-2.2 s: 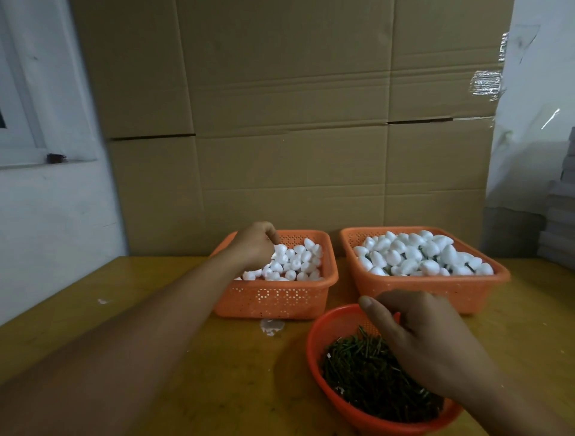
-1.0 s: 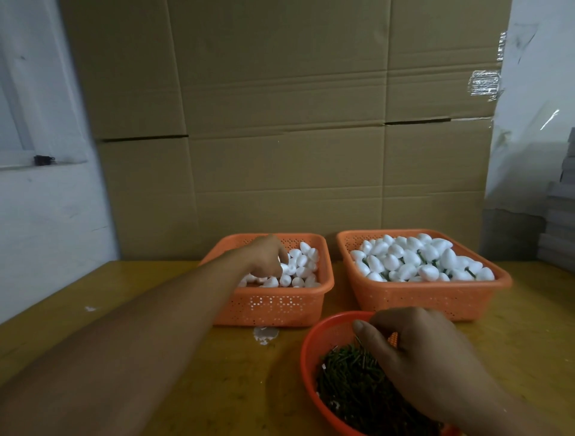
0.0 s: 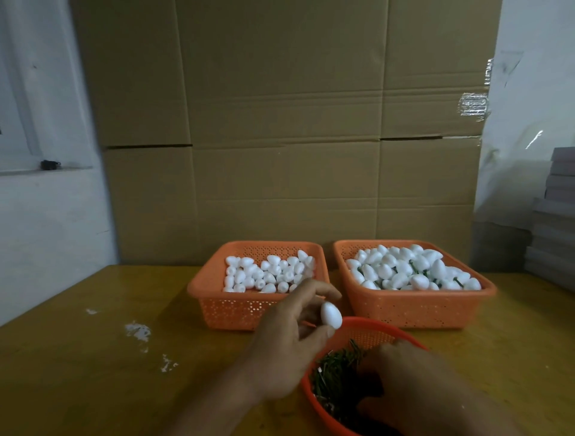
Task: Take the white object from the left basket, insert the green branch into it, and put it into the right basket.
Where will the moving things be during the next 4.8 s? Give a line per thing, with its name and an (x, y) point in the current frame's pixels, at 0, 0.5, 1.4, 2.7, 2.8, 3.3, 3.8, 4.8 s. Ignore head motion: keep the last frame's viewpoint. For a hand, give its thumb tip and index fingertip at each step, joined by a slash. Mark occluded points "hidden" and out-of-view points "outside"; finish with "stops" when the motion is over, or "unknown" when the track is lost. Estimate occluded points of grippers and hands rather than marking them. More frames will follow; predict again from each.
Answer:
white foam bud: (332, 316) (333, 317) (319, 318) (321, 319) (322, 313) (324, 302) (363, 269) hidden
short green stem: hidden hidden (333, 317) (332, 325) (336, 320) (335, 319) (368, 284) hidden
left hand: (334, 326)/(344, 298) (335, 331)/(342, 305) (315, 299)/(329, 320) (323, 304)/(333, 321) (330, 318)/(337, 317) (336, 309)/(342, 318) (334, 311)/(338, 289) (333, 315)/(331, 343)
right hand: (351, 399)/(355, 382) (364, 370)/(362, 369) (342, 324)/(332, 323) (330, 342)/(325, 330) (335, 335)/(329, 324) (327, 328)/(325, 324) (364, 287)/(360, 292) (415, 251)/(405, 254)

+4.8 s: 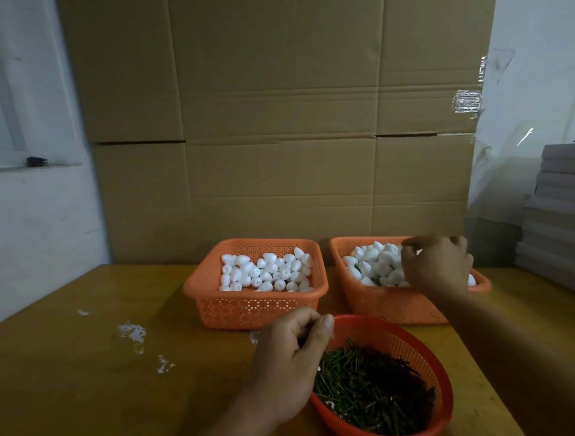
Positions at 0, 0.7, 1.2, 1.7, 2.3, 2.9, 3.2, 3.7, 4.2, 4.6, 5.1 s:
white foam bud: hidden hidden hidden hidden (309, 282) (346, 344) (346, 341) (321, 310) (316, 312) (317, 316) (323, 323)
short green stem: hidden hidden hidden hidden hidden hidden hidden (349, 336) (334, 316) (332, 318) (334, 323)
left hand: (334, 313)/(332, 342) (260, 271)/(253, 273) (243, 305)/(243, 285) (254, 285)/(262, 273) (310, 291)/(314, 277) (345, 341)/(366, 329) (350, 358)/(359, 328) (321, 313)/(330, 295) (318, 300)/(324, 312) (321, 301)/(326, 317) (330, 312)/(324, 327)
right hand: (413, 248)/(402, 251) (367, 312)/(360, 303) (359, 324)/(352, 321) (357, 328)/(349, 322) (353, 365)/(342, 353) (355, 388)/(346, 370) (360, 374)/(353, 364) (353, 347)/(340, 324) (341, 329)/(337, 324) (341, 332)/(336, 329) (341, 344)/(337, 337)

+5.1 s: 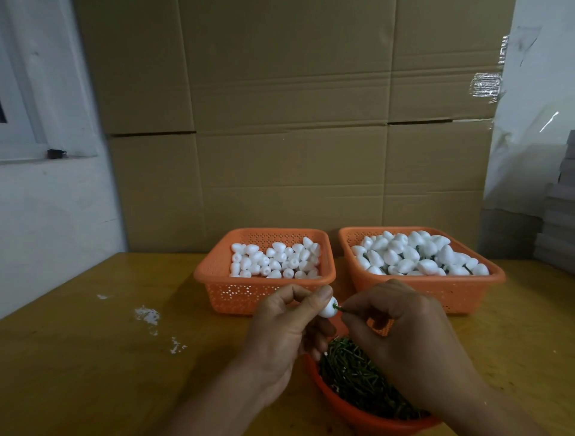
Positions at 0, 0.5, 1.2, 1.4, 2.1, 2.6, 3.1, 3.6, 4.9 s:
white foam bud: (328, 307) (325, 301) (329, 295) (331, 293) (328, 293) (412, 237) hidden hidden (426, 246)
left hand: (334, 296)/(329, 311) (342, 304)/(331, 301) (332, 294)/(340, 297) (339, 296)/(345, 296) (337, 297)/(345, 295) (348, 311)/(350, 311) (345, 311)/(346, 317) (336, 298)/(317, 336) (255, 277)/(257, 272)
right hand: (346, 328)/(342, 321) (346, 322)/(341, 323) (338, 317)/(334, 320) (335, 315)/(330, 311) (332, 316)/(329, 319) (414, 250)/(409, 251) (428, 254)/(434, 262) (417, 251)/(400, 245) (369, 313)/(360, 298)

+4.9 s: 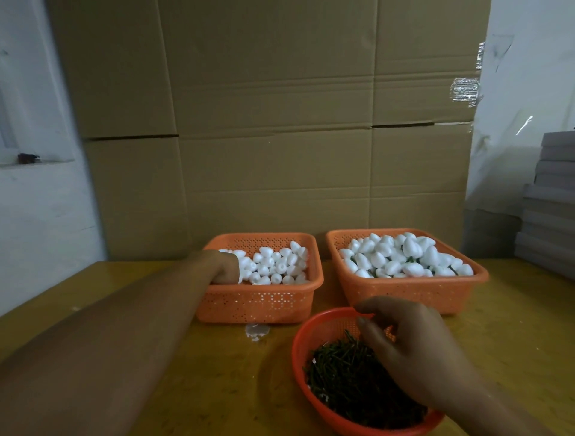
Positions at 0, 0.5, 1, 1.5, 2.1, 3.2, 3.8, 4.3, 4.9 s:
white foam bud: hidden hidden (286, 265) (317, 311) (331, 324) (315, 312) (314, 316) (317, 321) (324, 314)
short green stem: hidden hidden hidden hidden hidden (355, 298) (333, 310) (334, 319) (338, 318)
left hand: (241, 283)/(244, 278) (255, 276)/(263, 261) (284, 278)/(296, 254) (330, 311)/(338, 296) (332, 297)/(346, 316) (308, 287)/(320, 321) (309, 284)/(330, 324) (319, 289)/(331, 322) (331, 302)/(340, 312)
right hand: (357, 318)/(348, 303) (358, 319)/(348, 302) (354, 324)/(346, 307) (342, 371)/(351, 361) (359, 370)/(351, 367) (359, 305)/(346, 298) (345, 328)/(342, 319) (331, 330)/(335, 329) (338, 330)/(336, 331)

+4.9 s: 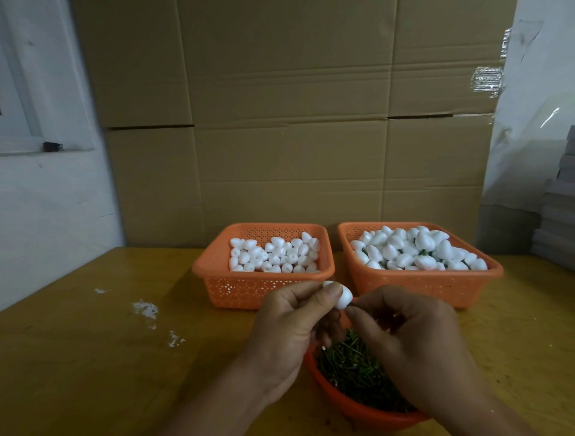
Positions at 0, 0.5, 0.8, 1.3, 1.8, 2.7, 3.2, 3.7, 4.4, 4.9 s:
white foam bud: (340, 296) (335, 287) (334, 288) (331, 281) (416, 233) (415, 246) stops
left hand: (343, 289)/(351, 300) (346, 288)/(350, 301) (347, 288)/(348, 309) (345, 285)/(352, 304) (362, 307)/(364, 318) (366, 315)/(360, 336) (288, 241)/(290, 256) (250, 279)/(247, 262) (247, 274)/(255, 266) (300, 251)/(309, 242)
right hand: (349, 316)/(347, 317) (345, 310)/(340, 316) (344, 311)/(338, 316) (345, 307)/(338, 308) (425, 242)/(425, 261) (435, 242)/(426, 253) (383, 301)/(363, 285) (388, 298)/(367, 282) (382, 303)/(362, 289) (370, 319)/(357, 303)

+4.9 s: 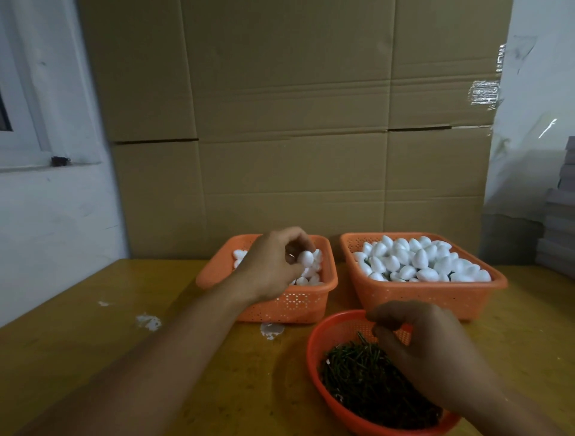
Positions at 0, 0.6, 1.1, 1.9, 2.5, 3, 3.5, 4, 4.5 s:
white foam bud: (305, 259) (351, 317) (346, 310) (332, 305) (326, 312) (328, 316) (330, 321) (337, 303) (338, 298)
short green stem: hidden hidden hidden (362, 342) (343, 316) (342, 321) (342, 324) (348, 317) (346, 315)
left hand: (304, 264)/(312, 254) (350, 321)/(363, 303) (351, 320)/(356, 303) (324, 295)/(339, 300) (321, 289)/(334, 314) (322, 290)/(336, 317) (327, 290)/(338, 321) (337, 310)/(349, 308) (341, 300)/(347, 305)
right hand: (374, 332)/(360, 316) (363, 361)/(360, 352) (357, 384)/(360, 374) (354, 355)/(351, 332) (359, 328)/(346, 328) (349, 333)/(340, 322) (346, 335)/(339, 333) (345, 330)/(343, 318) (349, 328)/(341, 324)

